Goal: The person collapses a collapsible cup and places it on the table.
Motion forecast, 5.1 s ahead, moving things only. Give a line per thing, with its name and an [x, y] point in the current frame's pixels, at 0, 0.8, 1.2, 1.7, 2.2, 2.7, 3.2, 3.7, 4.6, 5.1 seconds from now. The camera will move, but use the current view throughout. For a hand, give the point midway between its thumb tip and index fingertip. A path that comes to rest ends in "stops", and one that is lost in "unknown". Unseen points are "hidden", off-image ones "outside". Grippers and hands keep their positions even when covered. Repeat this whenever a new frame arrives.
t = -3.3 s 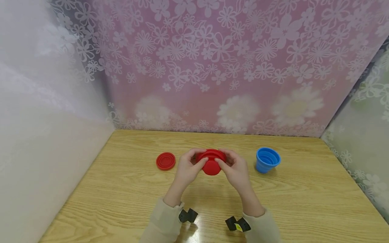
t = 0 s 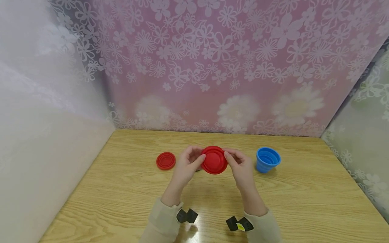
red collapsible cup: [214, 160] [209, 153] [212, 155] [213, 157] [212, 159] [211, 165] [210, 166] [209, 166] [210, 165] [215, 160]
right hand: [227, 151] [224, 153] [227, 151] [227, 151] [224, 152] [220, 155] [218, 156] [217, 156] [219, 155] [227, 150]

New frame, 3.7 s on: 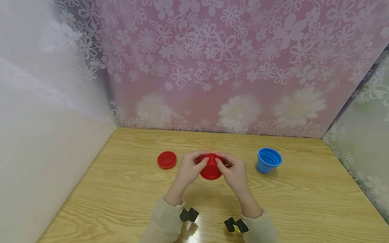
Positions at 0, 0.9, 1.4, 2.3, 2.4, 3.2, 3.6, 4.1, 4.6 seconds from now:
red collapsible cup: [211, 166] [211, 165] [217, 160] [213, 156] [213, 156] [213, 155] stops
left hand: [215, 156] [214, 153] [211, 155] [207, 153] [207, 153] [206, 152] [206, 152] [208, 153] [210, 153]
right hand: [219, 156] [221, 155] [228, 150] [229, 153] [229, 153] [231, 152] stops

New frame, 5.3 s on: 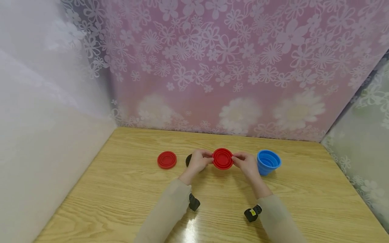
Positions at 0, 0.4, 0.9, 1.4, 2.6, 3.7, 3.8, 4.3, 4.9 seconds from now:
blue collapsible cup: [268, 162] [268, 162] [268, 162] [268, 162] [268, 162] [268, 162] [268, 162] [262, 158] [241, 159]
left hand: [218, 157] [218, 160] [217, 161] [218, 160] [248, 161] [265, 162] [264, 162] [255, 157] [235, 154]
right hand: [236, 156] [236, 160] [234, 161] [234, 161] [276, 159] [281, 162] [281, 162] [272, 159] [253, 158]

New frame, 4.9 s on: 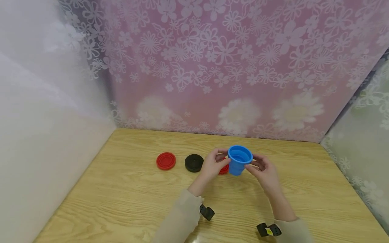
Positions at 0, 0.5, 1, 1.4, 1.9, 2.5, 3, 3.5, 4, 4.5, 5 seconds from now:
blue collapsible cup: [239, 160] [226, 161] [219, 164] [216, 164] [216, 166] [217, 168] [215, 168] [214, 167] [216, 170] [215, 168] [219, 163]
left hand: [234, 155] [222, 151] [216, 150] [211, 151] [212, 151] [215, 155] [214, 155] [213, 155] [216, 159] [215, 157] [214, 154]
right hand: [252, 159] [239, 156] [233, 155] [229, 153] [228, 154] [228, 155] [226, 158] [225, 158] [225, 161] [224, 160] [227, 156]

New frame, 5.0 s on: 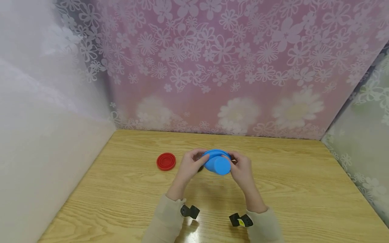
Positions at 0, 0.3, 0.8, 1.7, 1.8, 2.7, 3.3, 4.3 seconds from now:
blue collapsible cup: [218, 163] [219, 161] [215, 158] [216, 157] [216, 158] [212, 153] [213, 152] [214, 155]
left hand: [213, 154] [213, 155] [212, 152] [212, 150] [212, 151] [207, 146] [206, 146] [209, 149]

